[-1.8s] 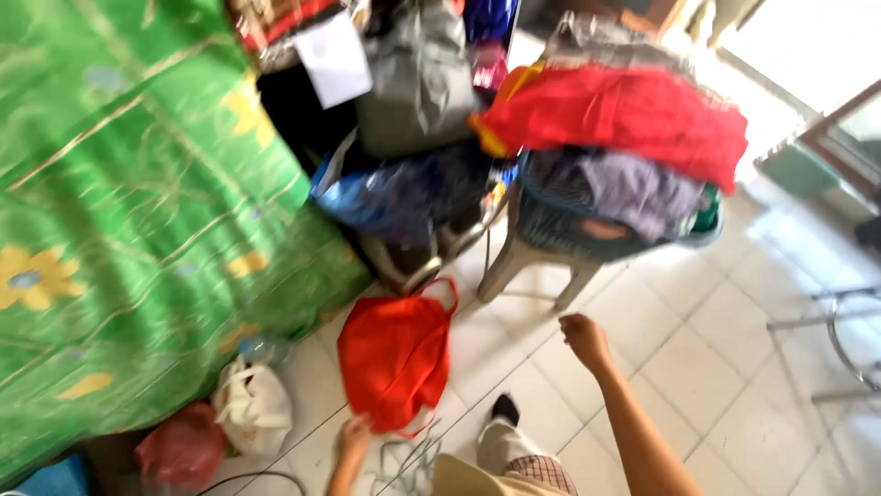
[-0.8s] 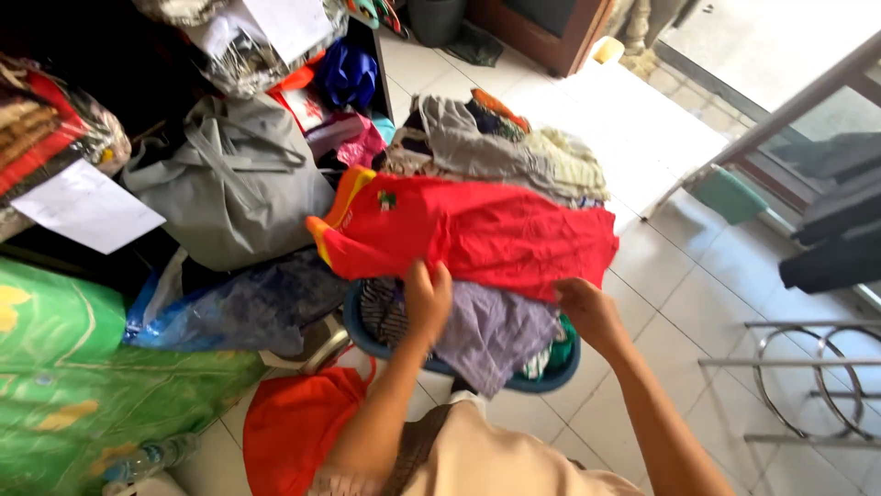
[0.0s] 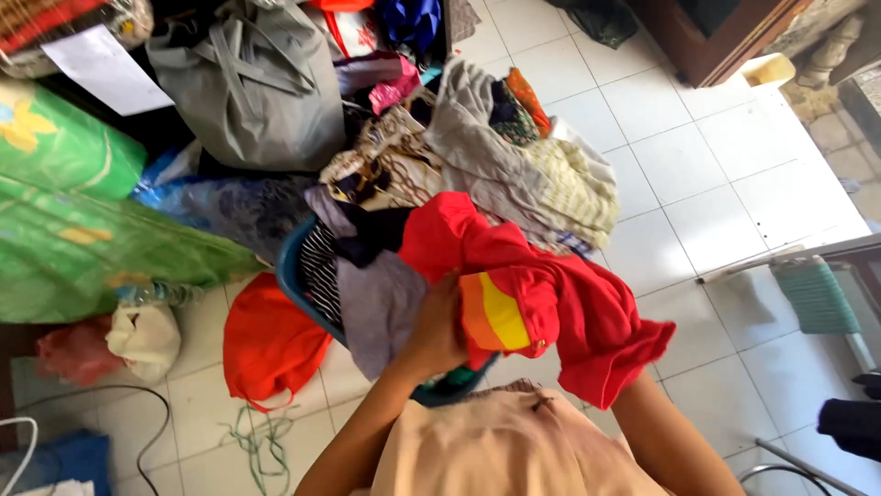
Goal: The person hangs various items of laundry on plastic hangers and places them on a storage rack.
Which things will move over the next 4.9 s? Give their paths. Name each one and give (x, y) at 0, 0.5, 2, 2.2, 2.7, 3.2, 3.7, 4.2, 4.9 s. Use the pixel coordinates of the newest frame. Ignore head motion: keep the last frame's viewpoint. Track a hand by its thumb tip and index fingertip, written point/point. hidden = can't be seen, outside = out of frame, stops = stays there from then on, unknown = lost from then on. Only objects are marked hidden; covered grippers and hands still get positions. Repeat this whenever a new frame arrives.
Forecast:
red polo shirt: (537, 292) (574, 289) (469, 278) (441, 287) (450, 310) (448, 302) (443, 300) (454, 316) (444, 290)
left hand: (490, 335)/(482, 285) (483, 352)/(475, 315) (356, 262)/(360, 260) (286, 258)/(295, 248) (318, 269)/(330, 276) (315, 279)/(325, 301) (305, 299)/(299, 293) (369, 326)/(312, 283) (424, 309)/(387, 288)
right hand: (552, 273)/(565, 243) (659, 263)/(677, 238) (502, 226)/(481, 218) (531, 199)/(512, 183) (499, 226)/(497, 210) (454, 259)/(467, 229) (513, 204)/(506, 191) (535, 254)/(533, 216) (500, 133)/(493, 128)

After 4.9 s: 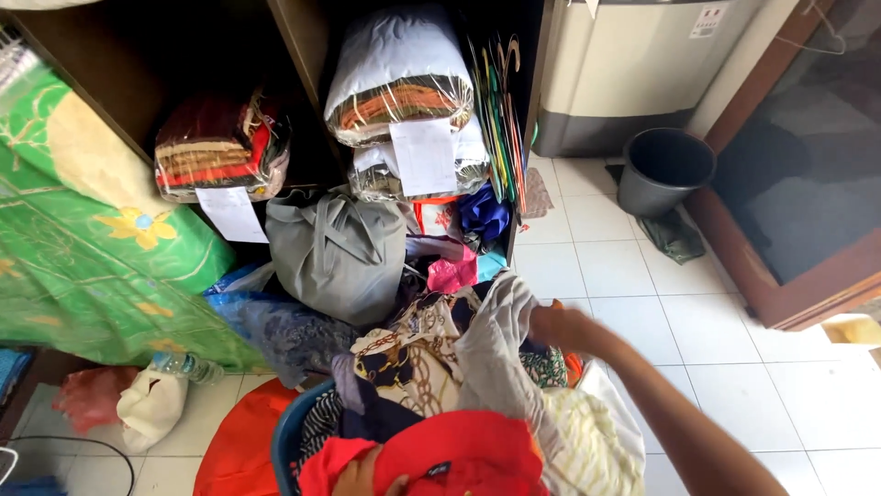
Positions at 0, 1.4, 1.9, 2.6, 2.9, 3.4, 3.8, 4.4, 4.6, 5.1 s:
red polo shirt: (434, 462) (442, 472) (452, 495) outside outside outside outside stops
mint green plastic hanger: hidden (511, 123) (605, 262) (519, 483) outside (659, 354) (577, 383) (635, 330) (523, 330) (334, 352)
light gray short-sleeved top: (496, 355) (496, 355) (496, 355) (496, 355) (496, 355) (496, 355) (515, 387) (474, 449) (446, 494) outside
left hand: (407, 478)/(379, 439) outside/(370, 474) (382, 460)/(353, 444) (354, 480)/(337, 466) (344, 495)/(337, 481) outside (501, 381)/(475, 365) outside outside outside
right hand: (528, 332)/(523, 323) (545, 189)/(551, 190) (727, 369)/(715, 374) outside outside outside outside/(628, 470) (685, 468)/(661, 422) (590, 444)/(576, 413) (412, 414)/(413, 375)

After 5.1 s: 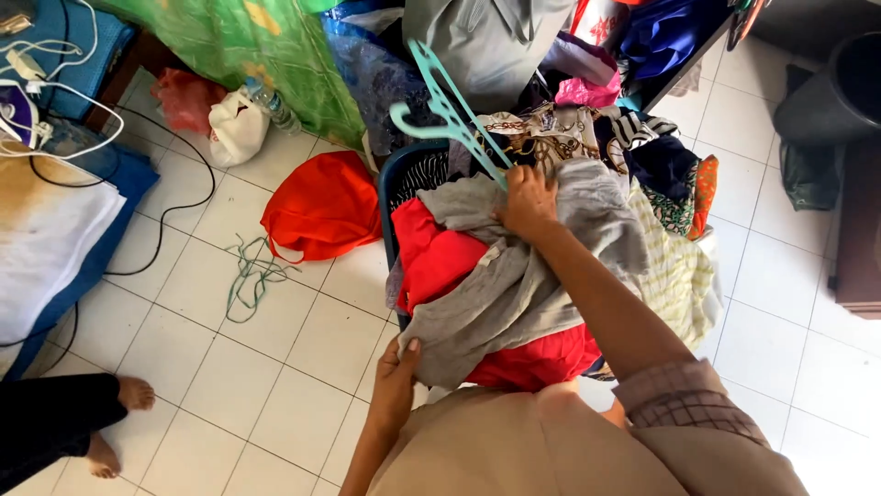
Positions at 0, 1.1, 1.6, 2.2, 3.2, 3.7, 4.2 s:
mint green plastic hanger: (452, 117) (636, 183) (787, 421) (791, 300) (801, 269) (553, 291) (531, 356)
light gray short-sleeved top: (516, 282) (600, 362) outside outside (381, 391) (308, 343) (349, 379)
left hand: (416, 340)/(428, 335) outside outside outside/(664, 479) (223, 230)/(246, 226) (323, 279)/(311, 246) (332, 279)/(310, 260)
right hand: (499, 209)/(516, 173) (610, 334)/(636, 326) outside (701, 419)/(671, 405) (650, 380)/(636, 344) (580, 414)/(568, 397) (609, 465)/(601, 446)

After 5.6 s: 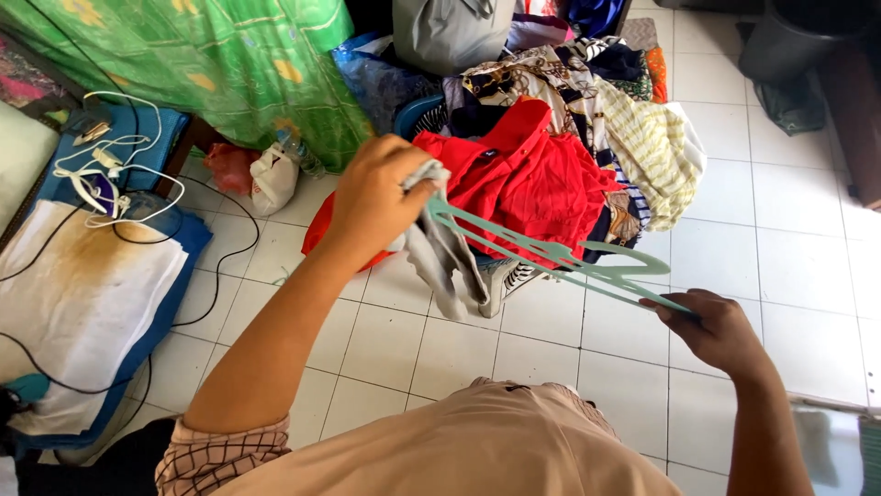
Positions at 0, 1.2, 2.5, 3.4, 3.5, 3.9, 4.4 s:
mint green plastic hanger: (557, 258) (657, 239) (636, 252) (615, 266) (614, 269) (641, 250) (653, 248)
light gray short-sleeved top: (443, 255) (585, 265) (633, 283) (626, 287) (626, 291) (640, 296) (663, 277)
left hand: (441, 188)/(433, 173) (620, 227)/(620, 205) (545, 307)/(553, 281) (550, 305)/(562, 281) (548, 312)/(559, 286) (502, 306)/(511, 268) (523, 265)/(514, 257)
right hand: (663, 314)/(652, 299) (754, 249)/(754, 243) (750, 224)/(737, 215) (695, 260)/(674, 241) (719, 243)/(701, 218) (740, 242)/(742, 231) (764, 239)/(764, 227)

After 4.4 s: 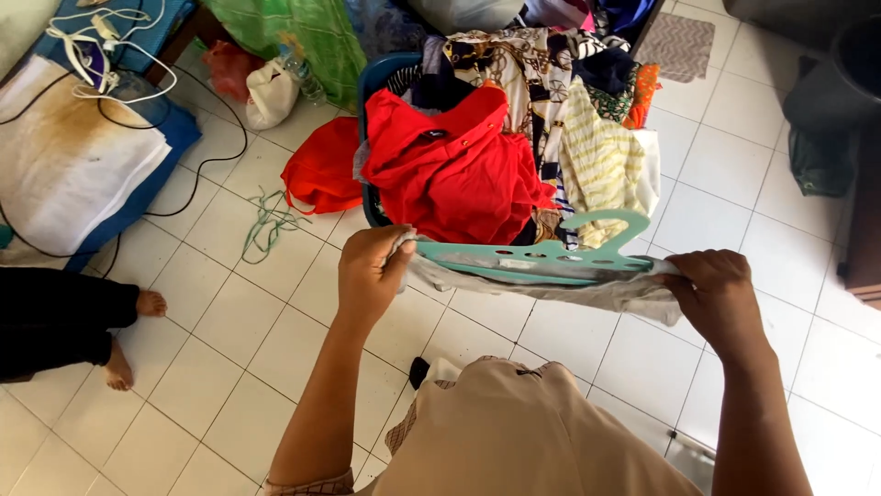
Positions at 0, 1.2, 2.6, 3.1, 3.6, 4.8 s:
mint green plastic hanger: (544, 256) (529, 243) (559, 225) (574, 212) (561, 208) (528, 259)
light gray short-sleeved top: (544, 287) (549, 272) (519, 263) (525, 254) (529, 248) (525, 287)
left hand: (405, 237)/(402, 227) (417, 251)/(418, 242) (469, 206)/(467, 198) (445, 181)/(414, 148) (445, 162)/(437, 141) (450, 243)/(405, 252)
right hand: (664, 279)/(667, 267) (647, 250)/(643, 229) (641, 283)/(653, 274) (666, 276)/(678, 267) (659, 252)/(670, 245) (642, 284)/(631, 270)

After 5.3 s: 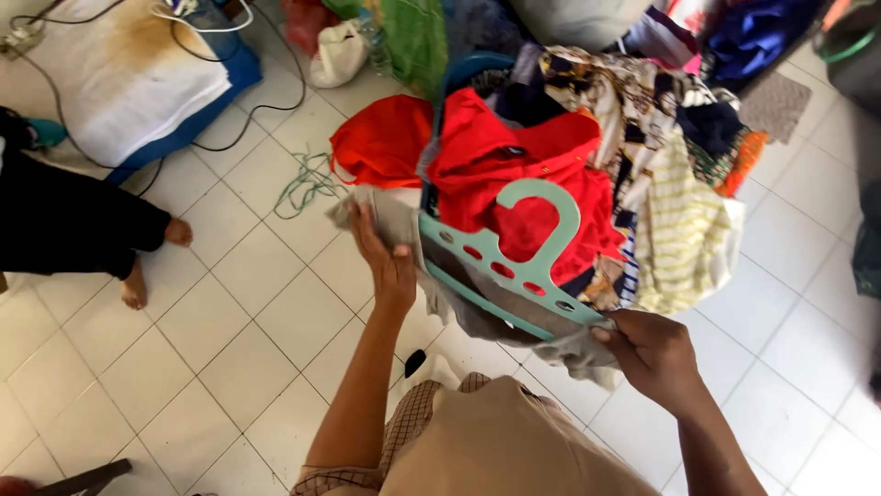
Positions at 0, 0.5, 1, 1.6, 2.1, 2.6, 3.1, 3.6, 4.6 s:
mint green plastic hanger: (507, 273) (352, 72) outside outside outside outside outside outside hidden
light gray short-sleeved top: (482, 306) (368, 180) (247, 66) outside outside outside outside outside hidden
left hand: (403, 244)/(375, 212) (347, 219)/(342, 214) (232, 105)/(239, 106) outside outside outside outside outside outside
right hand: (596, 329)/(602, 325) (427, 129)/(439, 133) outside/(295, 1) outside outside outside outside outside outside

